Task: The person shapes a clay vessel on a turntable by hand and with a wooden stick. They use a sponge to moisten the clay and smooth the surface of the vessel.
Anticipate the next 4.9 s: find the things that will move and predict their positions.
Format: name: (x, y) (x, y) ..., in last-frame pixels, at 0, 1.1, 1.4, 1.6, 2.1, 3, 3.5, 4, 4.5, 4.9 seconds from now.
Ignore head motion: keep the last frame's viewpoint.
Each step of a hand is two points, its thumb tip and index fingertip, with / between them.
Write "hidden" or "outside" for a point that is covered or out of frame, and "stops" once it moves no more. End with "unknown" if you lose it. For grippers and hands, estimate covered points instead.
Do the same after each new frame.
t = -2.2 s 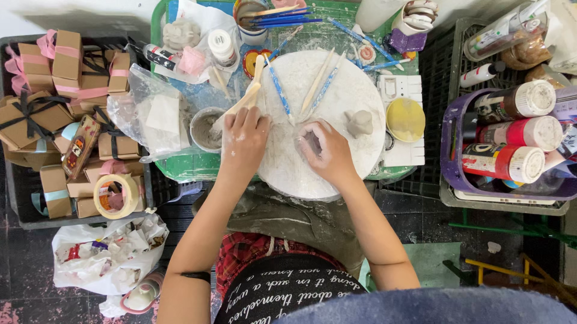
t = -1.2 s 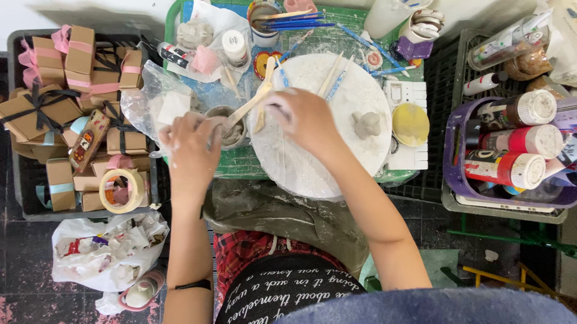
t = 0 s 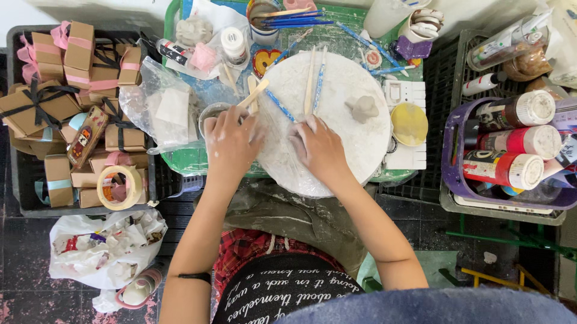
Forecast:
flat wooden stirring stick: (245, 102) (247, 91) (246, 90) (242, 98) stops
left hand: (261, 131)/(256, 118) (263, 108)/(257, 110) (257, 111)/(254, 109) (230, 109)/(226, 105) (209, 128)/(201, 126) (267, 156)/(250, 129) (252, 154)/(239, 129) (204, 143)/(200, 133) (296, 138)/(294, 113) (287, 137)/(286, 118)
right hand: (291, 140)/(296, 135) (291, 141)/(293, 137) (294, 138)/(296, 132) (292, 130)/(295, 124) (219, 116)/(223, 112) (264, 114)/(266, 109) (236, 117)/(241, 110) (236, 127)/(237, 120) (333, 143)/(329, 112) (332, 138)/(325, 121)

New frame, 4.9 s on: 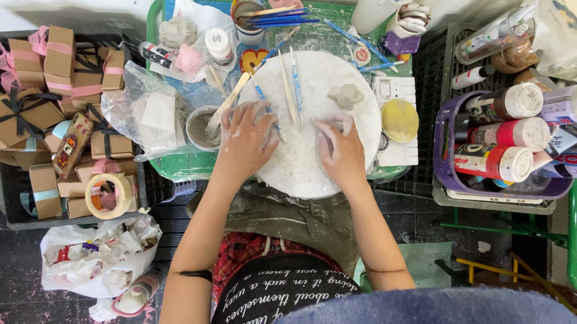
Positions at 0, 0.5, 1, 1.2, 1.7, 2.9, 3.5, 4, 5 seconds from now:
small cup of grey clay slip: (208, 129) (208, 129) (208, 129) (208, 129) (208, 129) (208, 129) (211, 128) (308, 146) (320, 148)
flat wooden stirring stick: (229, 102) (229, 102) (229, 102) (229, 102) (229, 102) (229, 102) (230, 96) (345, 121) (355, 125)
blue-handled sculpting tool: (264, 102) (273, 89) stops
left hand: (276, 139)/(273, 120) (289, 140)/(293, 119) (292, 134)/(294, 123) (293, 131)/(295, 122) (296, 131)/(296, 125) (198, 131)/(193, 117) (230, 148)/(192, 104) (311, 177)/(300, 116) (331, 172)/(312, 120)
right hand: (321, 139)/(313, 121) (310, 134)/(315, 122) (305, 137)/(311, 122) (305, 130)/(311, 123) (305, 130)/(308, 126) (289, 117)/(281, 105) (306, 128)/(309, 126) (310, 162)/(321, 159) (386, 136)/(406, 121)

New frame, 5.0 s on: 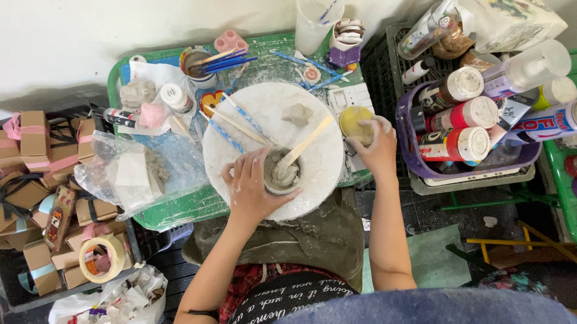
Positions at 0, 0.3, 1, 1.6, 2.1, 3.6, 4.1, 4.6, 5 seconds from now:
round yellow sponge: (357, 124) (361, 115) (372, 29) outside (338, 4) (298, 143) (293, 142) (289, 141) (285, 135)
right hand: (349, 141)/(363, 123) (362, 127)/(367, 121) (379, 33)/(391, 17) outside (337, 7)/outside (307, 136)/(312, 104) (300, 137)/(301, 117) (296, 137)/(294, 120) (285, 125)/(287, 103)

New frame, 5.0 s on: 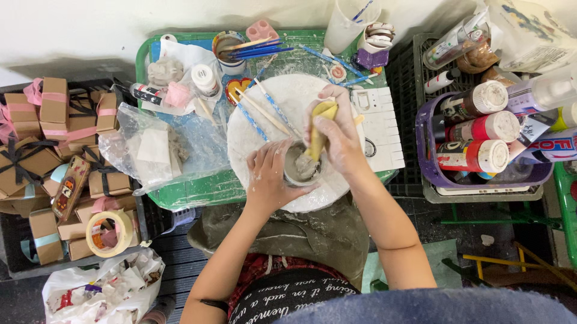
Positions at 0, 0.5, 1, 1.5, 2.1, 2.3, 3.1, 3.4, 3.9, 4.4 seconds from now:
flat wooden stirring stick: (357, 121) (357, 121) (357, 121) (357, 121) (357, 121) (357, 121) (331, 162) (338, 176) (333, 172) (326, 180)
round yellow sponge: (321, 126) outside outside outside (384, 111) (384, 108) (389, 113) stops
left hand: (317, 187)/(289, 140) (314, 191)/(285, 146) (314, 191)/(288, 141) (314, 189)/(286, 140) (313, 188)/(286, 140) (313, 189)/(282, 140) (310, 193)/(285, 141) stops
right hand: (317, 117)/(322, 96) outside outside outside (377, 112)/(393, 90) (387, 108)/(394, 95) (322, 173)/(335, 157) (335, 174)/(338, 173) (335, 169)/(331, 167) (325, 179)/(326, 176)

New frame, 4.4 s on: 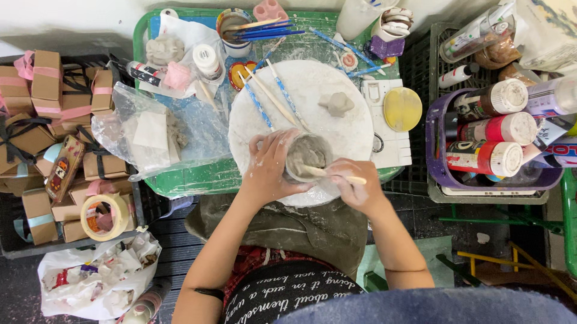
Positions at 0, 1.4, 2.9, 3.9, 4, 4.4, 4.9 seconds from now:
flat wooden stirring stick: (334, 175) (333, 143) (339, 144) (338, 142) (339, 150) (339, 141) (338, 150)
right hand: (332, 173)/(333, 170) (328, 145)/(331, 142) (342, 142)/(340, 141) (337, 143)/(339, 140) (336, 148)/(339, 147) (342, 139)/(339, 138) (337, 142)/(335, 146)

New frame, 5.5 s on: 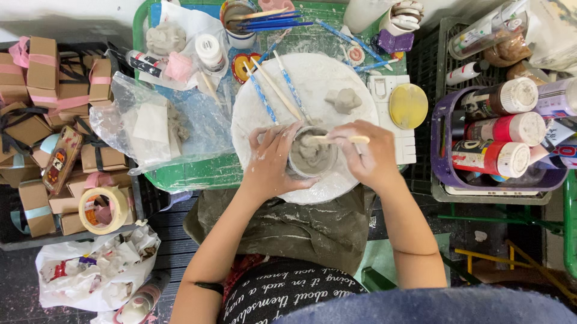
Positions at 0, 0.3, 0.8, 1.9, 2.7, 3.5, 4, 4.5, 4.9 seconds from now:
flat wooden stirring stick: (337, 140) (332, 140) (341, 143) (337, 145) (338, 135) (336, 140) (330, 151) (338, 146) (332, 146)
right hand: (338, 139)/(335, 140) (330, 137)/(329, 137) (337, 137)/(338, 140) (334, 140)/(331, 141) (333, 134)/(333, 135) (335, 138)/(333, 139) (332, 141)/(324, 145) (333, 139)/(331, 143) (333, 140)/(330, 142)

